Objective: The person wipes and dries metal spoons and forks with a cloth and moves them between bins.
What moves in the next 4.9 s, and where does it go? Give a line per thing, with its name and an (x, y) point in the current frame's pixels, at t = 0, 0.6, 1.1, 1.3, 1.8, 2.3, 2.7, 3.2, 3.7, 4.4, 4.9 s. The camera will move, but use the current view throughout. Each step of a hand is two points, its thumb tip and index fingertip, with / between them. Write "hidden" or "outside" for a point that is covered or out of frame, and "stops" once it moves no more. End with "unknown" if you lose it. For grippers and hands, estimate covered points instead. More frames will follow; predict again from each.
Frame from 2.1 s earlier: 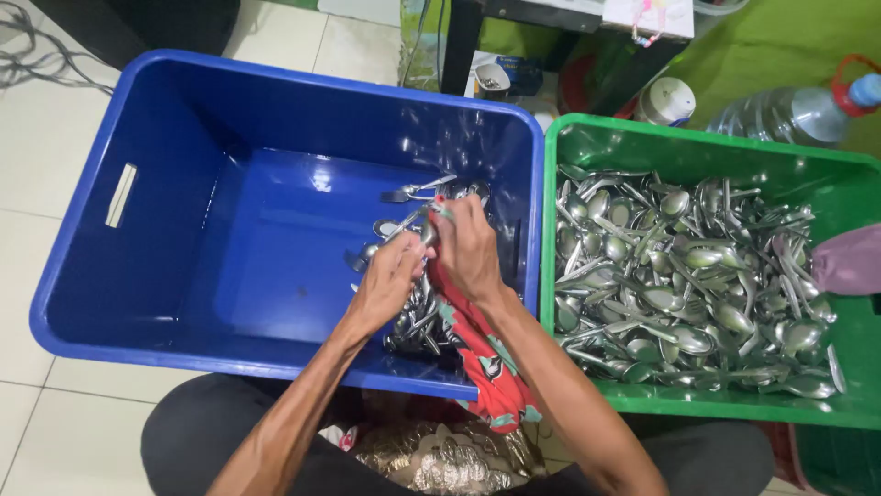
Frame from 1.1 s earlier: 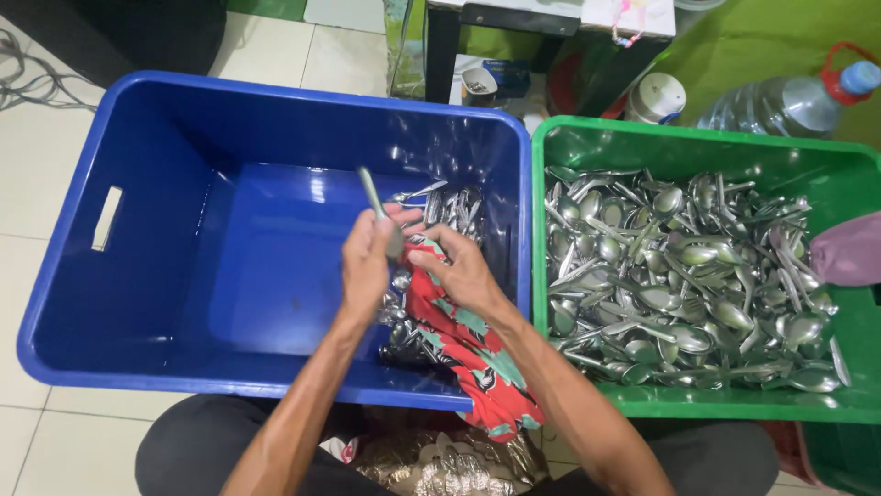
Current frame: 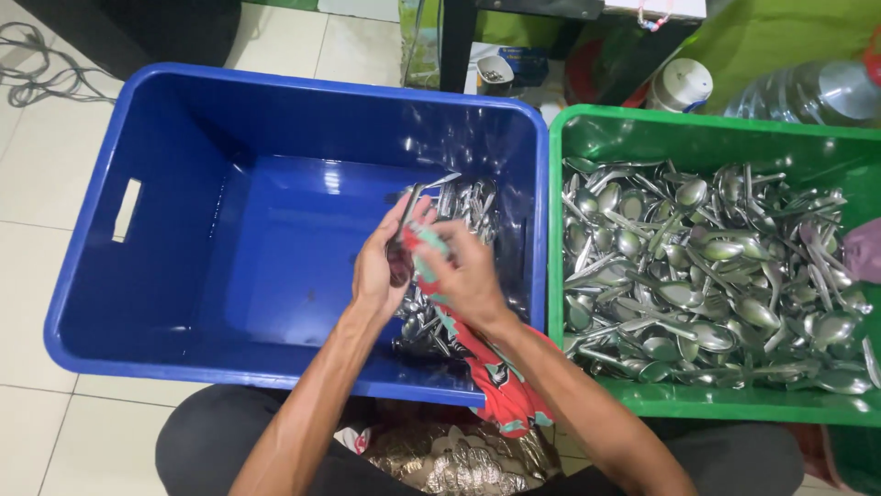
red floral cloth: (485, 355) (484, 315) (485, 315) (488, 329) (492, 314) (471, 366) (489, 368) (482, 365) (484, 354) (427, 316) (464, 314)
metal spoon: (403, 230) (427, 249) (413, 234) (411, 232) (394, 223) (361, 208) (383, 215) (414, 224) (448, 288) (303, 184) (498, 234)
left hand: (390, 221)/(412, 193) (421, 236)/(432, 209) (435, 237)/(435, 246) (433, 242)/(438, 239) (395, 217)/(418, 202) (365, 204)/(383, 177) (371, 201)/(405, 183) (389, 218)/(421, 193) (454, 289)/(463, 273) (330, 198)/(354, 193) (444, 199)/(439, 167)
right hand: (420, 251)/(427, 234) (491, 199)/(488, 207) (492, 197)/(474, 193) (473, 208)/(474, 188) (477, 209)/(470, 202) (402, 274)/(392, 275) (404, 264)/(398, 231) (417, 254)/(419, 238) (465, 209)/(475, 207) (420, 244)/(404, 245) (468, 213)/(447, 205)

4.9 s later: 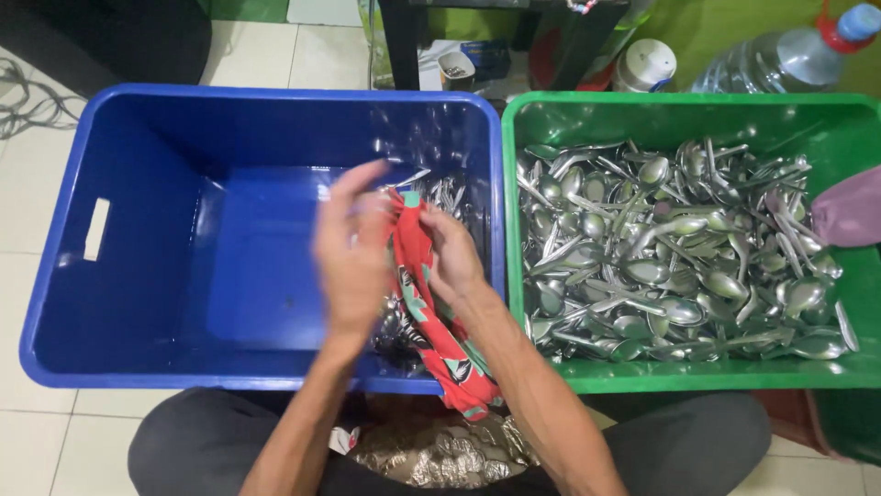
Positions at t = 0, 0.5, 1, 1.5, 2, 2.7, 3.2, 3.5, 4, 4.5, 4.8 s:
red floral cloth: (431, 310) (410, 299) (415, 302) (421, 301) (483, 301) (469, 299) (480, 313) (480, 320) (471, 328) (462, 350) (465, 357)
metal spoon: (467, 233) (695, 269) stops
metal spoon: (373, 230) (373, 230) (373, 230) (373, 230) (373, 230) (373, 230) (360, 274) (373, 265) (349, 240) (355, 258) (366, 262)
left hand: (379, 198)/(374, 170) (349, 243)/(373, 247) (340, 242)/(373, 242) (373, 219)/(387, 222) (349, 219)/(345, 218) (408, 237)/(417, 228) (364, 258)/(358, 250) (375, 260)/(372, 240) (349, 253)/(362, 260) (372, 254)/(385, 268) (382, 265)/(395, 277)
right hand: (425, 213)/(404, 207) (406, 228)/(399, 227) (435, 221)/(418, 218) (405, 266)/(394, 263) (476, 161)/(467, 163) (459, 178)/(464, 163) (466, 181)/(468, 166) (462, 182)/(462, 168) (438, 202)/(440, 191) (392, 244)/(392, 232) (395, 241)/(400, 235)

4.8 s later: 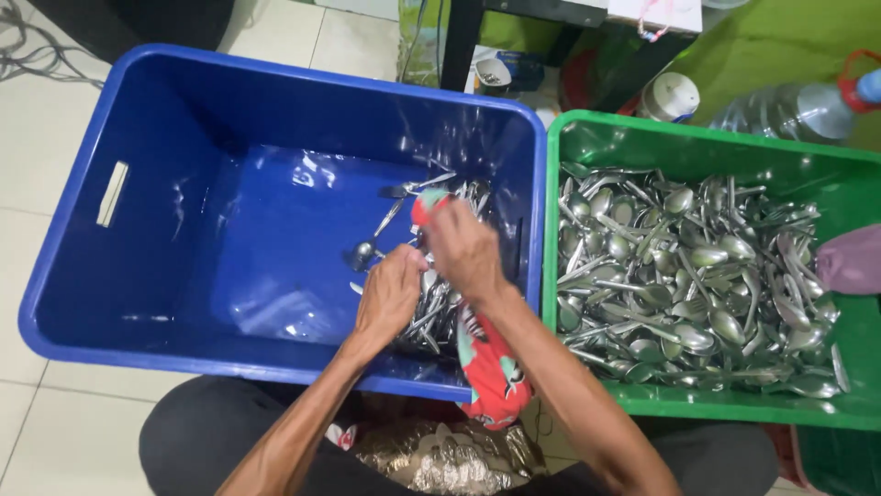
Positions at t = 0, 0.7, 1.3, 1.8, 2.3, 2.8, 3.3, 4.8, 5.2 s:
red floral cloth: (489, 351) (492, 341) (490, 330) (487, 345) (492, 343) (488, 328) (487, 332) (497, 352) (497, 358)
metal spoon: (420, 244) (431, 234) (425, 225) (421, 235) (442, 245) (430, 241) (439, 225) (438, 246) (425, 254)
left hand: (413, 247)/(422, 261) (419, 250)/(423, 260) (408, 241)/(423, 246) (419, 244)/(427, 256) (422, 260)/(424, 260) (403, 248)/(402, 254) (457, 260)/(434, 233) (429, 266)/(421, 252) (422, 267)/(414, 251)
right hand: (430, 225)/(437, 220) (454, 211)/(464, 209) (469, 207)/(473, 198) (450, 225)/(436, 207) (461, 206)/(448, 196) (460, 216)/(445, 221) (459, 213)/(445, 205) (451, 223)/(447, 207) (450, 237)/(446, 225)

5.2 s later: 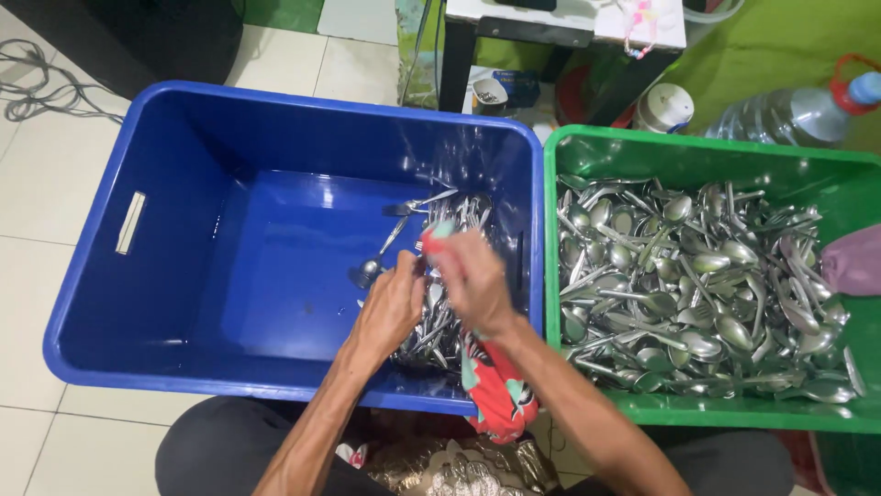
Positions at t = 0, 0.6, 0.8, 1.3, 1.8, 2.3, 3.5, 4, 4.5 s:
red floral cloth: (496, 365) (494, 338) (490, 340) (489, 371) (490, 386) (486, 369) (486, 338) (472, 342) (477, 374)
metal spoon: (420, 265) (421, 242) (400, 233) (417, 262) (407, 228) (417, 252) (439, 220) (378, 265) (409, 281)
left hand: (422, 278)/(413, 264) (419, 261)/(422, 255) (387, 239)/(409, 225) (405, 238)/(426, 226) (383, 234)/(415, 220) (398, 253)/(418, 269) (449, 274)/(410, 245) (334, 209)/(384, 223) (386, 230)/(419, 232)
right hand: (446, 248)/(442, 238) (476, 218)/(477, 205) (455, 238)/(450, 228) (429, 241)/(434, 233) (406, 271)/(401, 255) (433, 231)/(432, 227) (472, 220)/(461, 220) (425, 252)/(417, 241) (405, 248)/(406, 244)

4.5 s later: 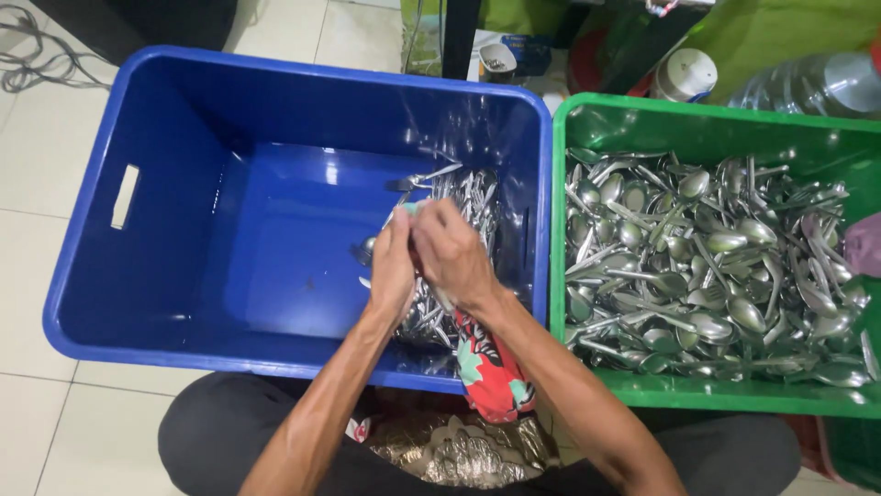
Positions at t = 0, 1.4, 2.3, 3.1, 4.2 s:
red floral cloth: (489, 361) (482, 354) (471, 350) (479, 365) (470, 383)
metal spoon: (420, 265) (419, 274) (382, 268) (387, 251) (644, 239)
left hand: (396, 213)/(430, 214) (413, 234)/(447, 238) (372, 207)/(381, 203) (355, 202)/(379, 196) (470, 213)/(454, 213)
right hand: (416, 232)/(417, 227) (441, 227)/(447, 221) (427, 249)/(433, 236) (424, 278)/(420, 276) (413, 332)/(409, 322)

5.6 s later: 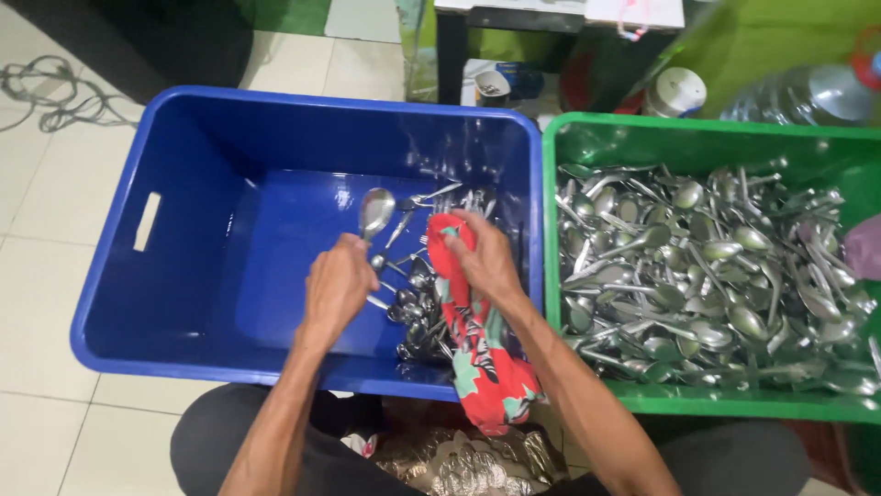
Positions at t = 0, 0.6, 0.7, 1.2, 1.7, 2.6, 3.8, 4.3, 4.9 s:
metal spoon: (368, 234) (412, 248) (411, 243) (415, 246) (416, 245) (393, 287) (387, 253) (399, 256) (398, 266)
left hand: (360, 242)/(366, 252) (404, 261)/(403, 271) (401, 257)/(400, 265) (406, 259)/(404, 271) (401, 264)/(407, 269) (380, 231)/(388, 234) (352, 225)/(350, 228) (392, 239)/(384, 243) (376, 232)/(370, 237)
right hand: (447, 239)/(454, 214) (437, 222)/(437, 213) (435, 232)/(434, 218) (425, 254)/(425, 241) (465, 212)/(462, 203) (449, 228)/(446, 217) (458, 237)/(461, 231) (409, 262)/(412, 270) (423, 277)/(424, 295)

